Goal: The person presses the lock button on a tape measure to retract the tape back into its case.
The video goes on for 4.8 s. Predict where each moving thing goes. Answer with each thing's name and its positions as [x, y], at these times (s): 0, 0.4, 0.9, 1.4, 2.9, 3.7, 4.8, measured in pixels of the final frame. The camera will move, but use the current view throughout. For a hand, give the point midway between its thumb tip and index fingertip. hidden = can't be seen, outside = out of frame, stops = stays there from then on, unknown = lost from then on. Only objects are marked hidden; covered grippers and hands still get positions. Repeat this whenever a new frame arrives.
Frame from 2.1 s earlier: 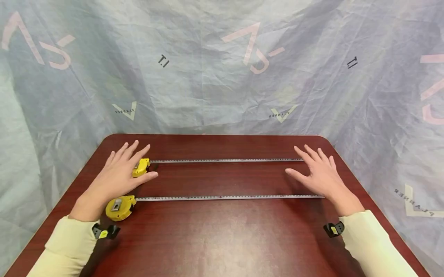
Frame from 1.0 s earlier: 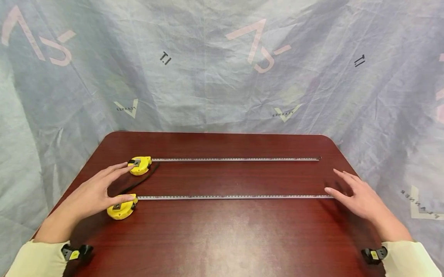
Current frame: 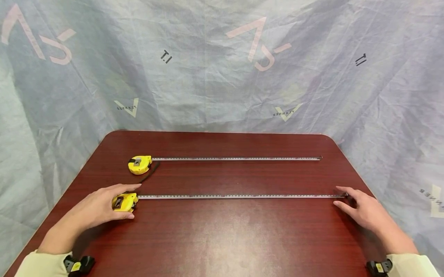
yellow tape measure: [125, 203] [126, 203] [122, 196] [124, 188] [125, 180] [127, 178] [129, 176]
left hand: [138, 201] [137, 204] [132, 202] [132, 196] [131, 191] [135, 180] [138, 176]
right hand: [337, 197] [339, 197] [344, 195] [356, 187] [355, 182] [349, 179] [338, 175]

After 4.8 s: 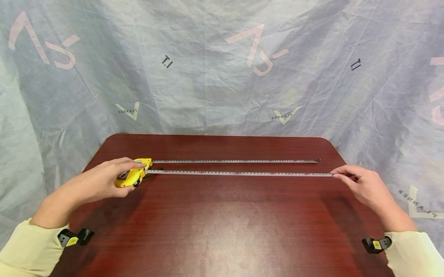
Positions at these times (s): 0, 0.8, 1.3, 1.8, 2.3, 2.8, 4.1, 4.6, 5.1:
yellow tape measure: [130, 178] [134, 177] [137, 177] [141, 177] [143, 178] [148, 178] [155, 177] [159, 176] [164, 174]
left hand: [139, 178] [144, 177] [147, 177] [150, 177] [153, 177] [158, 177] [165, 175] [169, 174] [172, 173]
right hand: [335, 176] [324, 176] [316, 176] [308, 175] [301, 174] [293, 174] [274, 170] [268, 169] [260, 168]

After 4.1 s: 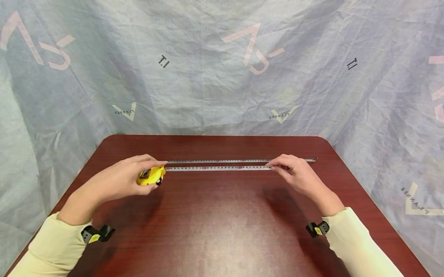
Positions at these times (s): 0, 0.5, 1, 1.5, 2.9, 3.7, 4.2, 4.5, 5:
yellow tape measure: [151, 176] [155, 176] [159, 174] [164, 174] [179, 170] [187, 170] [189, 170] [193, 171] [195, 171]
left hand: [161, 174] [165, 174] [168, 173] [173, 173] [187, 171] [195, 171] [197, 172] [200, 173] [202, 174]
right hand: [271, 169] [265, 168] [256, 167] [248, 168] [230, 166] [222, 166] [217, 167] [215, 168] [212, 170]

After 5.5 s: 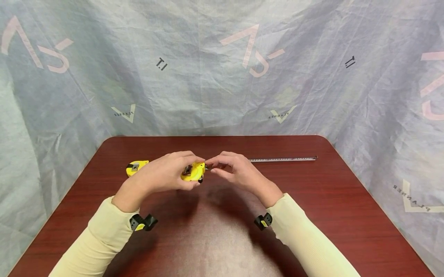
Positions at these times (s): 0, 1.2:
yellow tape measure: [194, 172] [165, 179]
left hand: [201, 174] [172, 180]
right hand: [210, 170] [252, 175]

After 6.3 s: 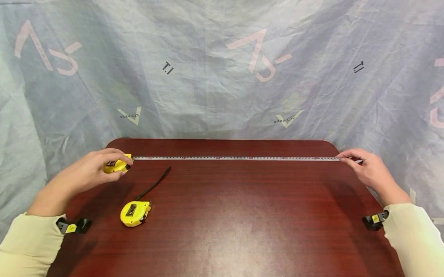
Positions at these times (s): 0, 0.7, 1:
left hand: [127, 170] [124, 178] [124, 180]
right hand: [341, 159] [348, 165] [348, 166]

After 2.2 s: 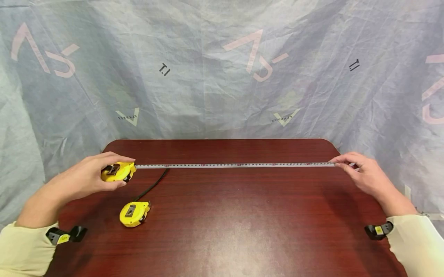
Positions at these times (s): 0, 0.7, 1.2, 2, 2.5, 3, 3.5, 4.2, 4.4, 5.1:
yellow tape measure: [119, 172] [124, 173] [133, 173] [147, 174] [156, 172] [162, 167] [170, 165] [178, 165] [179, 165] [187, 166]
left hand: [130, 174] [136, 174] [143, 175] [156, 175] [166, 174] [172, 169] [180, 166] [187, 168] [189, 168] [197, 169]
right hand: [337, 164] [328, 165] [322, 164] [308, 167] [295, 166] [281, 163] [274, 160] [266, 160] [264, 160] [258, 161]

